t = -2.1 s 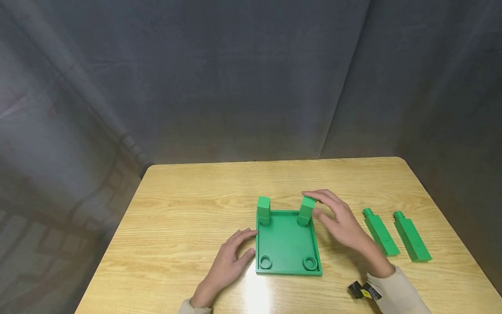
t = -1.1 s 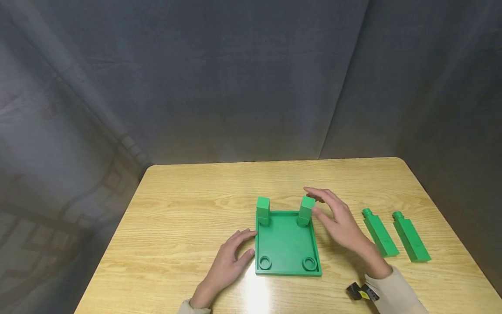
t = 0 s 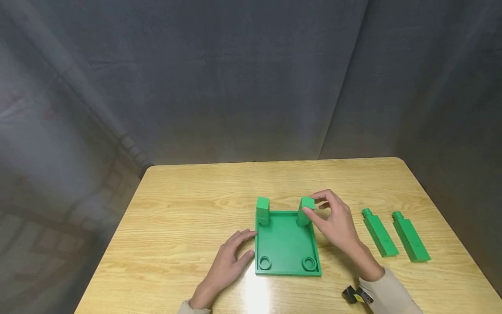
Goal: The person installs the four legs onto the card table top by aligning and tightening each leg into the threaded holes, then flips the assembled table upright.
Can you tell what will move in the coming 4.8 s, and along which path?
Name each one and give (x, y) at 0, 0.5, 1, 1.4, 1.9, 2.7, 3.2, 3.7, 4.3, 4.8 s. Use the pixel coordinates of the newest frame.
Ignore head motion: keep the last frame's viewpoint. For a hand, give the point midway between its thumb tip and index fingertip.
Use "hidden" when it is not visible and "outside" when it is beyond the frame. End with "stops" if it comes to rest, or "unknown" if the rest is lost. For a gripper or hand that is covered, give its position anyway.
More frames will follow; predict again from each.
right hand: (312, 204) (318, 199) (349, 211) (373, 224) (390, 233) (393, 242) (396, 242) (409, 236) (411, 236) (390, 230)

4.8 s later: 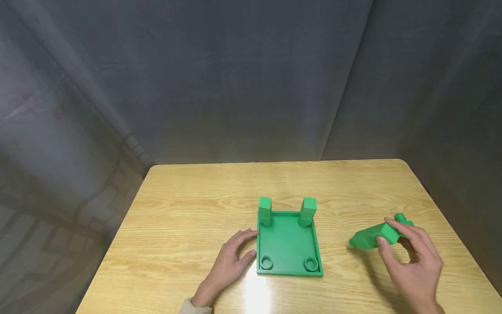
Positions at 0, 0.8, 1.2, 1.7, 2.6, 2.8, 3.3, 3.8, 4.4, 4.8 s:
green table leg: (375, 236) (316, 231) (287, 237) (267, 246) (263, 252) stops
right hand: (392, 231) (321, 231) (289, 234) (265, 243) (263, 250) (266, 248) (265, 253) (265, 250) (267, 254) (265, 246)

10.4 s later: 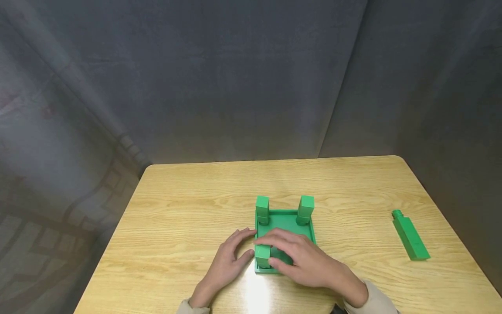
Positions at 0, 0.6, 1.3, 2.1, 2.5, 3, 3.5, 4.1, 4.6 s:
right hand: (263, 253) (298, 236) (366, 229) (409, 229) (426, 237) (429, 244) (433, 247) (444, 237) (441, 236)

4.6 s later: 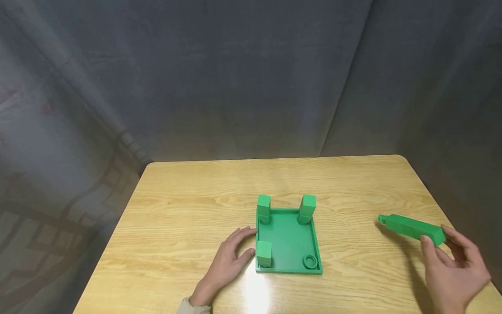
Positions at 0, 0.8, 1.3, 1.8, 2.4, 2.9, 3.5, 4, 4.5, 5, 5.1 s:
green table leg: (413, 229) (355, 226) (332, 238) (323, 250) (319, 252) stops
right hand: (443, 236) (378, 227) (350, 236) (336, 243) (326, 252) (323, 254) (328, 253) stops

